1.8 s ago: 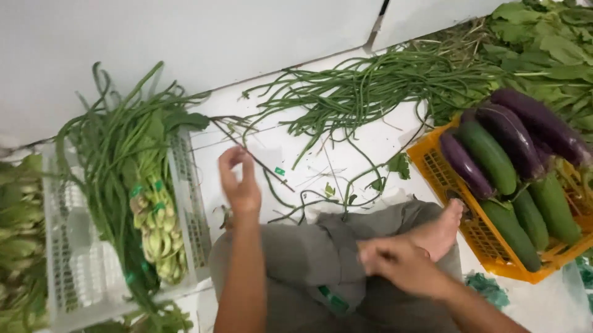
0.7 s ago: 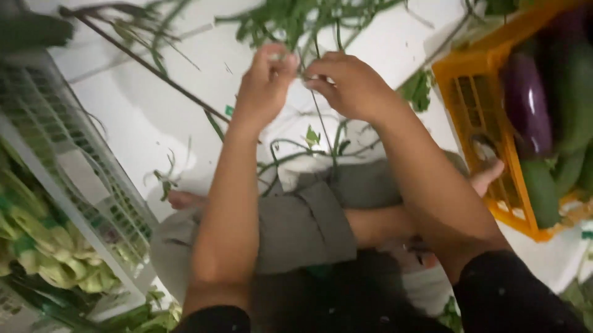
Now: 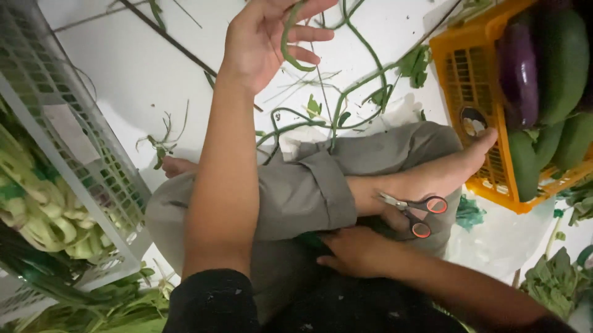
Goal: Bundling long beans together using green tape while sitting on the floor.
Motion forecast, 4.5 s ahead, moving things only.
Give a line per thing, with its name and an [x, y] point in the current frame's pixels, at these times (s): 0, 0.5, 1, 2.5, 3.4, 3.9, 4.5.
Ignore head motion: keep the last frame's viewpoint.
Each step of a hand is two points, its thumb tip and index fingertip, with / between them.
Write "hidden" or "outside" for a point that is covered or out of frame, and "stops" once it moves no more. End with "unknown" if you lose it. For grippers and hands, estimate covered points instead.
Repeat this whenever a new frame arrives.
roll of green tape: [313, 241] [300, 176] [276, 95] stops
bunch of long beans: [289, 46] outside outside outside [139, 60] [187, 72] [192, 63]
left hand: [274, 4]/outside outside outside outside outside outside outside
right hand: [326, 263]/[327, 246] [308, 216]/[313, 212] [282, 34]/[270, 10] [277, 16]/outside outside [316, 11]/[320, 8] outside

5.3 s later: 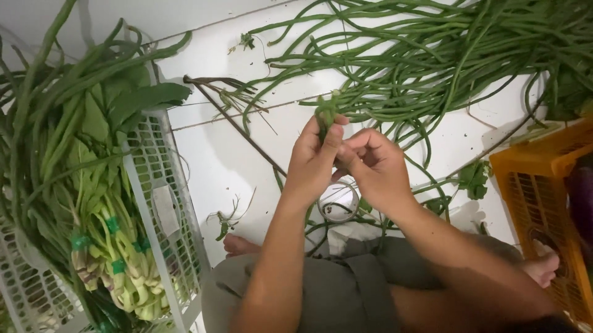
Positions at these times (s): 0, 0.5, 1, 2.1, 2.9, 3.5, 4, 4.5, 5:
bunch of long beans: [324, 134] [320, 181] [279, 214] [280, 206] [293, 200] [313, 191] [322, 191] [324, 191] [288, 195]
left hand: [332, 124]/[347, 124] [312, 136]/[332, 149] [169, 161]/[184, 176] [193, 127]/[207, 132] [275, 120]/[291, 106] [325, 126]/[336, 120] [333, 128]/[345, 112] [333, 132]/[341, 115] [259, 145]/[252, 129]
right hand: [339, 148]/[340, 147] [322, 209]/[320, 180] [312, 253]/[328, 248] [461, 155]/[475, 116] [385, 136]/[383, 134] [335, 162]/[337, 157] [327, 160]/[338, 162] [328, 160]/[340, 158] [315, 237]/[313, 229]

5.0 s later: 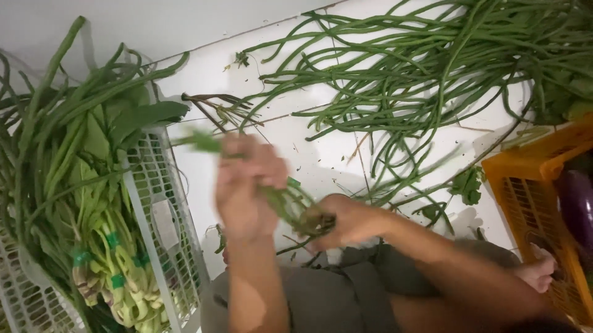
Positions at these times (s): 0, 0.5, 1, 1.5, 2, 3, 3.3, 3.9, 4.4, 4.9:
bunch of long beans: [287, 203] [258, 197] [296, 208] [300, 208] stops
left hand: [259, 156]/[252, 141] [120, 191]/[89, 184] [250, 128]/[257, 118] [287, 129]/[291, 113] [296, 130]/[298, 113] [300, 129]/[298, 122] [301, 130]/[299, 124] [303, 129]/[300, 124] [302, 129]/[303, 121] [302, 136]/[304, 117]
right hand: [314, 244]/[313, 236] [392, 202]/[401, 203] [399, 143]/[407, 121] [373, 136]/[372, 127] [334, 172]/[329, 162] [337, 167]/[335, 157] [336, 169]/[335, 160] [332, 170]/[329, 154] [327, 174]/[323, 158] [327, 174]/[324, 158]

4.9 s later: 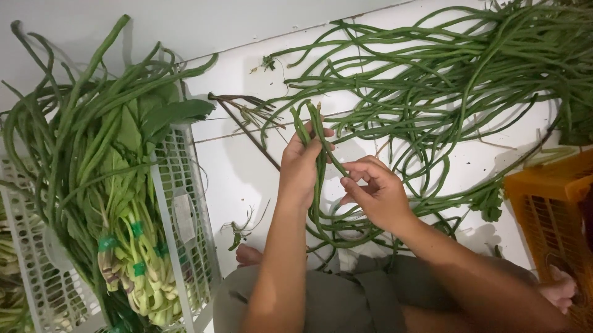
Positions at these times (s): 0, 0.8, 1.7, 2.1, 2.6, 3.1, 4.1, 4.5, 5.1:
roll of green tape: [352, 224] [352, 224] [352, 224] [352, 224] [342, 216] [364, 191] [369, 151] [367, 144] [383, 150]
bunch of long beans: [317, 211] [322, 213] [291, 172] [273, 173] [284, 174] [305, 153] stops
left hand: [321, 141]/[322, 122] [335, 138]/[337, 127] [165, 159]/[166, 145] [174, 159]/[178, 153] [196, 147]/[205, 147] [222, 139]/[215, 131] [343, 152]/[351, 143] [333, 150]/[337, 134] [365, 154]/[358, 124]
right hand: [343, 180]/[341, 164] [345, 180]/[343, 164] [409, 167]/[408, 156] [467, 121]/[524, 85] [360, 209]/[367, 206] [369, 175]/[376, 168] [411, 162]/[401, 157] [474, 134]/[486, 104] [400, 161]/[391, 144]

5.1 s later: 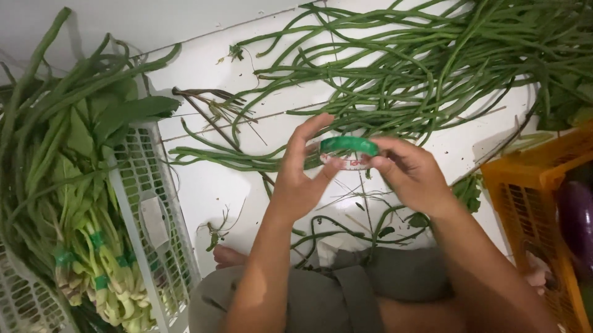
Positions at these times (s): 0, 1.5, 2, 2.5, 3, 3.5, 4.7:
roll of green tape: [348, 153] [350, 144] [349, 147] [346, 151] [334, 155] [360, 182] [367, 195]
bunch of long beans: [259, 162] [259, 162] [259, 162] [259, 162] [259, 162] [259, 162] [278, 169]
left hand: [337, 153]/[330, 120] [335, 154]/[336, 150] [329, 155]/[328, 155] [324, 151]/[323, 153] [315, 146]/[316, 148] [330, 154]/[337, 157] [256, 181]/[255, 155]
right hand: [376, 157]/[367, 140] [360, 164]/[355, 148] [356, 168]/[350, 156] [347, 176]/[345, 164] [332, 185]/[337, 176] [379, 146]/[368, 135] [363, 170]/[360, 166]

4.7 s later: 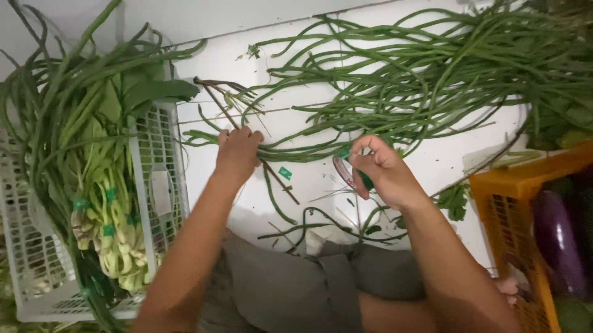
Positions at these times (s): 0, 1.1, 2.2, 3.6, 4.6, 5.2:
bunch of long beans: [278, 153] [405, 161] [362, 133] [364, 134] [369, 128] [372, 132]
left hand: [258, 166]/[260, 142] [374, 170]/[364, 166] [336, 162]/[334, 130] [343, 154]/[352, 125] [342, 137]/[351, 131] [341, 142]/[344, 152]
right hand: [354, 157]/[351, 153] [409, 134]/[403, 127] [351, 158]/[353, 163] [350, 150]/[340, 173] [350, 144]/[350, 174] [355, 145]/[352, 177]

